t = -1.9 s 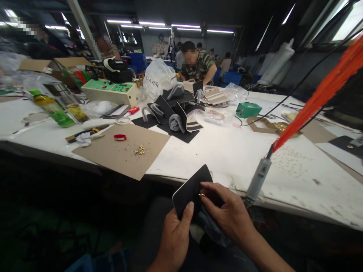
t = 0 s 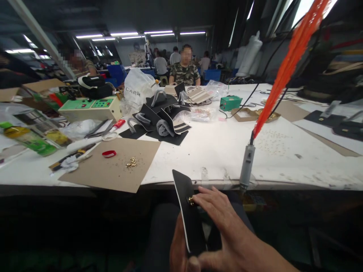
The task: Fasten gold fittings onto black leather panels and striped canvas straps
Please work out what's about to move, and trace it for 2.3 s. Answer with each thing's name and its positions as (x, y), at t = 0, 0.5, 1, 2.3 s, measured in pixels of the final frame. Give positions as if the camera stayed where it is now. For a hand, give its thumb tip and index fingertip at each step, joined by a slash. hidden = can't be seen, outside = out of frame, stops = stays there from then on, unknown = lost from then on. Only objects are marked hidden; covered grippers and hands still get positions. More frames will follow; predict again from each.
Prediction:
black leather panel with striped canvas back and wrapped handle: (190, 212) (199, 225) (217, 247) (194, 204)
gold ring fitting: (191, 201) (206, 217) (213, 231) hidden
right hand: (198, 250)/(197, 201) (219, 241)/(210, 216) (226, 258)/(216, 230) (195, 181)/(198, 185)

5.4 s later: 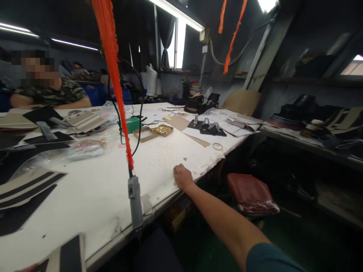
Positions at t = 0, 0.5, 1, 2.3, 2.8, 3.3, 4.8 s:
grey electric screwdriver with orange cord: (135, 201) (135, 201) (135, 201) (135, 201) (135, 201) (135, 201) (19, 253)
right hand: (175, 169)/(176, 172) (175, 170)/(176, 171) (156, 211)/(163, 209) outside outside outside outside

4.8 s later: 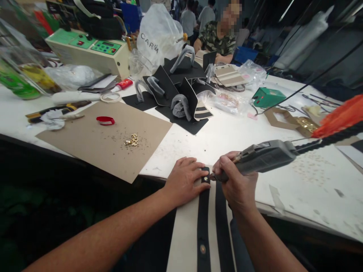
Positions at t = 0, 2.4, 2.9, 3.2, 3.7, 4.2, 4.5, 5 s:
black leather panel with striped canvas back and wrapped handle: (202, 227) (210, 193) (213, 191) (234, 185) (214, 199) (211, 195) stops
gold ring fitting: hidden hidden hidden hidden (216, 167) (213, 165) (213, 164) (203, 173)
grey electric screwdriver with orange cord: (261, 159) hidden hidden hidden (315, 217) stops
left hand: (209, 186)/(208, 175) (214, 208)/(208, 186) (215, 212)/(209, 186) (190, 195)/(210, 194) (211, 203)/(213, 201) (213, 204)/(215, 199) (214, 201)/(213, 197) (216, 224)/(213, 207)

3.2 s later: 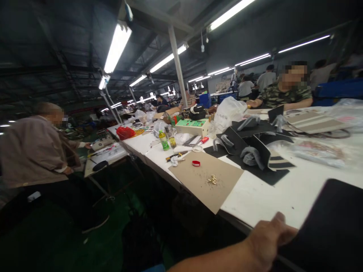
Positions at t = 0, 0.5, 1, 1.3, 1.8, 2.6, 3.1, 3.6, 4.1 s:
black leather panel with striped canvas back and wrapped handle: (329, 227) (315, 255) (310, 251) (312, 253) (309, 251) (304, 256) (293, 251) (289, 246) (305, 252)
gold ring fitting: hidden (308, 214) (302, 212) (303, 211) (290, 217) (295, 215) (289, 223) (291, 228) (313, 243)
left hand: (274, 213)/(304, 240) (309, 255)/(316, 264) (313, 258)/(319, 262) (313, 255)/(315, 259) outside (305, 271)/(300, 269) (288, 244)/(294, 251) (292, 246)/(291, 249) (301, 242)/(301, 245)

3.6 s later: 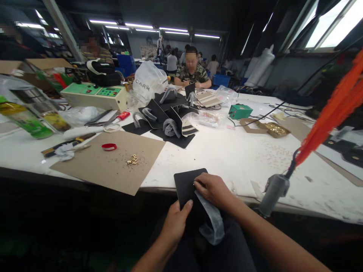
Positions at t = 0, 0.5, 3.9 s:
gold ring fitting: (195, 184) (202, 192) hidden
black leather panel with striped canvas back and wrapped handle: (176, 125) (176, 125) (187, 100)
left hand: (194, 198)/(195, 198) (196, 196)/(198, 194) (183, 174)/(185, 175)
right hand: (196, 184)/(196, 188) (205, 198)/(200, 190) (194, 103)/(193, 107)

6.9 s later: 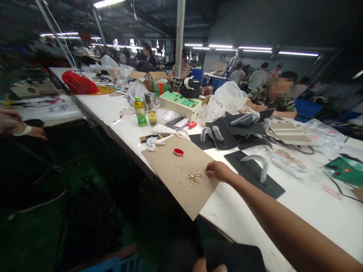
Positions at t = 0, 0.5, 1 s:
right hand: (209, 174)/(207, 173) (213, 175)/(211, 177) (220, 176)/(218, 175)

